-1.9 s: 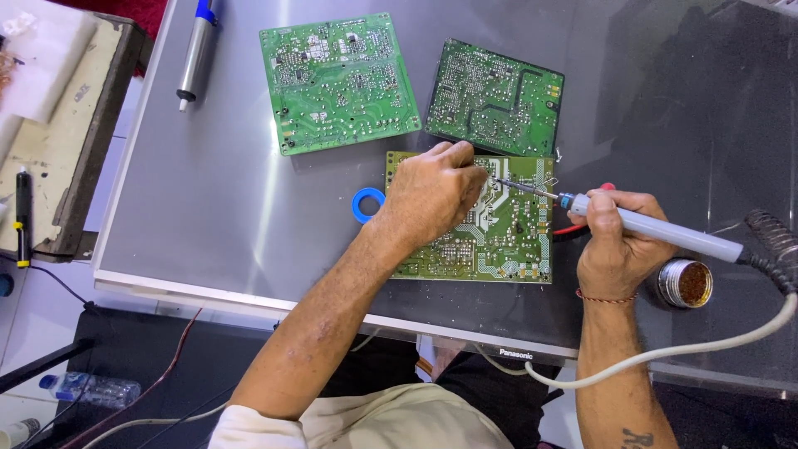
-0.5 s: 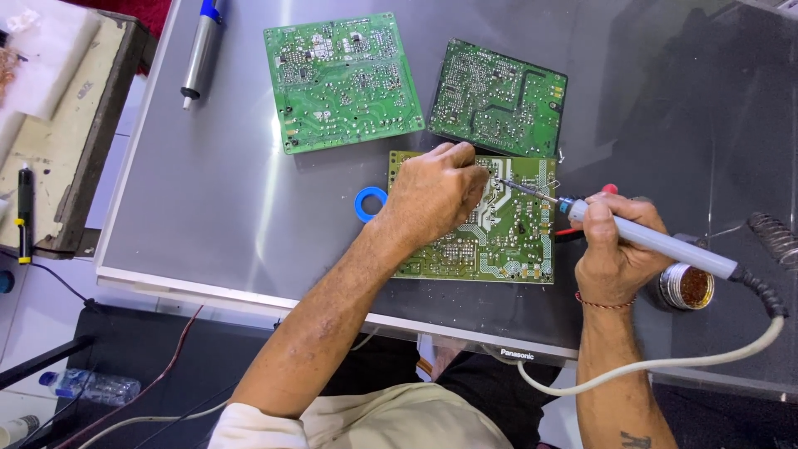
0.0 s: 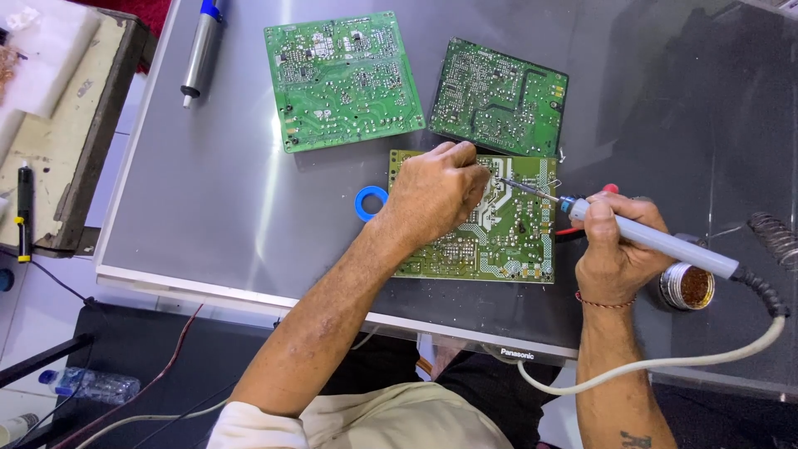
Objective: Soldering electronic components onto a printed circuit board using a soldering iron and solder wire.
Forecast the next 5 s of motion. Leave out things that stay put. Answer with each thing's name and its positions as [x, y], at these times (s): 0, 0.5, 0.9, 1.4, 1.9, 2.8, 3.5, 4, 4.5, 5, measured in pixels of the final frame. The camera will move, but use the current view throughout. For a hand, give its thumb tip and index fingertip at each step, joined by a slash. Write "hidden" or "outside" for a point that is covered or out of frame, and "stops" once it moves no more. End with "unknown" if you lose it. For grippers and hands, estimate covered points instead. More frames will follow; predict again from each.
left hand: [479, 180]/[475, 187] [477, 179]/[473, 190] [476, 180]/[474, 191] [483, 174]/[484, 173] [487, 162]/[472, 160] [479, 170]/[477, 161] [484, 176]/[478, 175] stops

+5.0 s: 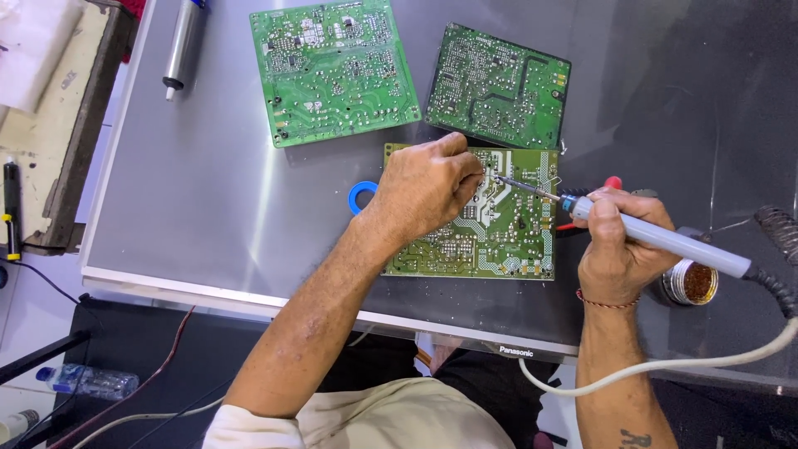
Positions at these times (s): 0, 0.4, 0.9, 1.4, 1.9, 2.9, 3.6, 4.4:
left hand: [478, 173]/[476, 172] [473, 170]/[472, 175] [479, 167]/[472, 168] [483, 164]/[472, 157] [485, 163]/[471, 161] [485, 163]/[469, 161] [489, 148]/[470, 147] [487, 152]/[480, 156]

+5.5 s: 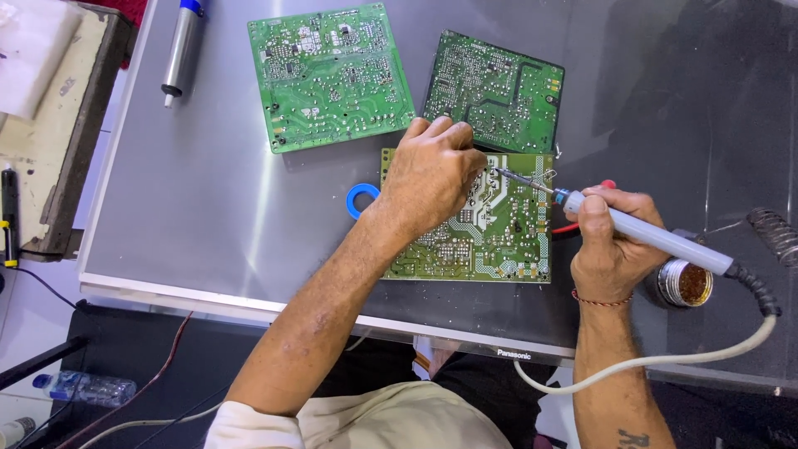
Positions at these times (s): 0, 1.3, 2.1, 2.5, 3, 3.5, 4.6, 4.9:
grey-blue soldering iron: [636, 228] [636, 227] [633, 226] [633, 227] [649, 233] [655, 234] [641, 237] [634, 236]
left hand: [481, 164]/[476, 168] [482, 158]/[475, 158] [464, 162]/[472, 170] [473, 163]/[475, 162] [392, 122]/[393, 132] [304, 133]/[302, 135] [460, 160]/[471, 173] [456, 160]/[469, 172]
right hand: [595, 199]/[596, 199] [594, 198]/[596, 196] [590, 198]/[593, 198] [590, 199]/[591, 195] [613, 200]/[611, 197] [621, 200]/[616, 192] [601, 210]/[602, 203] [594, 207]/[597, 200]

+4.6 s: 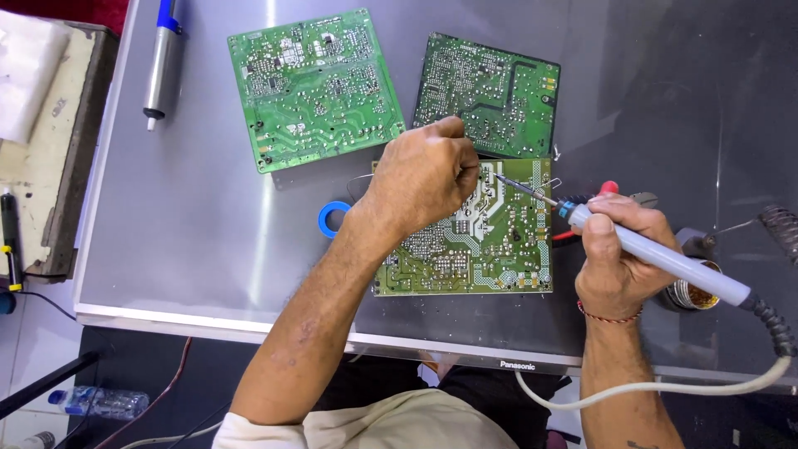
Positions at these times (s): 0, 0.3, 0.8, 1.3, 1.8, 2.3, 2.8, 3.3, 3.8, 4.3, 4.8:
grey-blue soldering iron: [642, 247] [637, 246] [633, 247] [630, 247] [631, 249] [631, 249] [630, 249] [675, 258] [731, 362] [680, 391] outside
left hand: [452, 170]/[464, 182] [448, 170]/[462, 182] [450, 168]/[458, 181] [453, 170]/[460, 181] [456, 169]/[460, 178] [456, 169]/[461, 180] [455, 166]/[459, 180] [427, 127]/[411, 140] [234, 322]/[258, 304] [254, 289]/[245, 297] [284, 282]/[271, 271]
right hand: [600, 219]/[600, 211] [592, 216]/[595, 208] [583, 218]/[588, 208] [583, 216]/[587, 208] [582, 218]/[587, 209] [582, 218]/[587, 209] [583, 218]/[588, 208] [626, 211]/[625, 198] [710, 296]/[694, 275] [700, 362]/[688, 343] outside

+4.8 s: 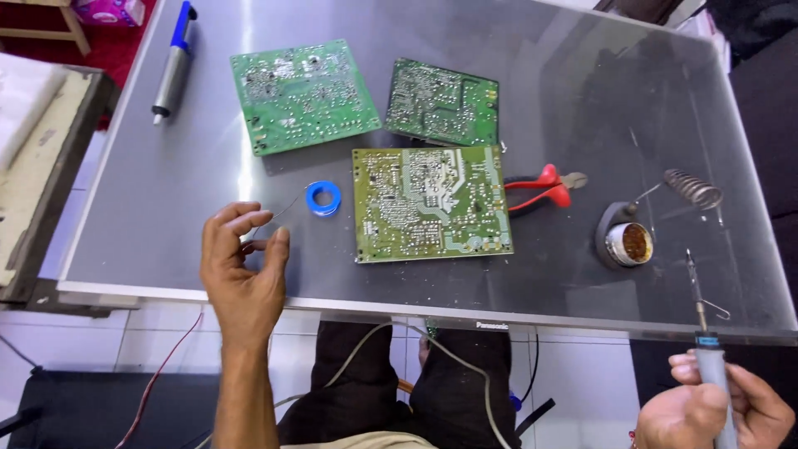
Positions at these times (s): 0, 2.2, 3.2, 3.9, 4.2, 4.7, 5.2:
grey-blue soldering iron: [711, 368] hidden [715, 281] stops
blue spool of solder wire: [323, 198] [328, 199] [440, 350] [464, 362] [461, 345] [431, 387] [439, 388]
left hand: [280, 231]/[270, 218] [321, 226]/[326, 176] [445, 374]/[445, 320] [479, 397]/[461, 343] [477, 371]/[457, 325] [427, 392]/[421, 377] unknown
right hand: [714, 387]/[738, 371] [661, 380]/[657, 379] [456, 394]/[468, 294] [441, 385]/[430, 360] [461, 372]/[450, 370] [486, 404]/[484, 393] [438, 384]/[432, 377]

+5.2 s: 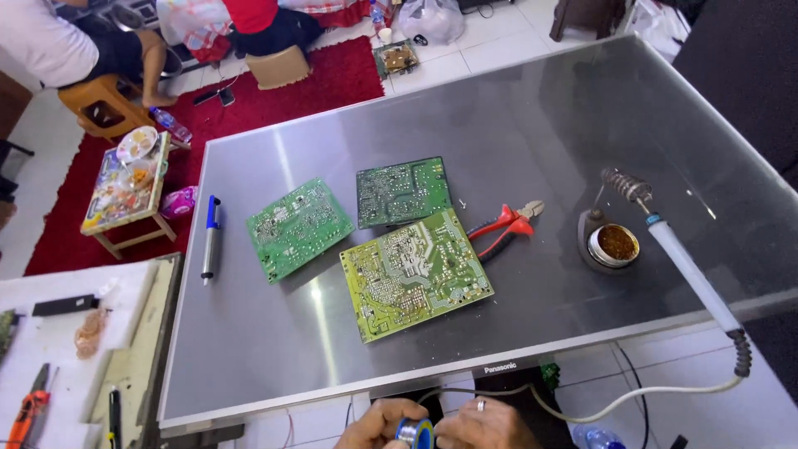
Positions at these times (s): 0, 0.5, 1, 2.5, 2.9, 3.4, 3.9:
blue spool of solder wire: [451, 441] [436, 438] [392, 364] [343, 320] [358, 311] [377, 300] [396, 289]
yellow-green circuit board: [415, 273] [415, 273] [415, 273] [434, 239] [423, 250] [360, 260] [267, 314]
right hand: [440, 436]/[440, 431] [461, 426]/[467, 419] [506, 306]/[512, 284] [534, 280]/[527, 273] [528, 295]/[519, 288] [442, 304]/[437, 299] [338, 313]/[340, 311]

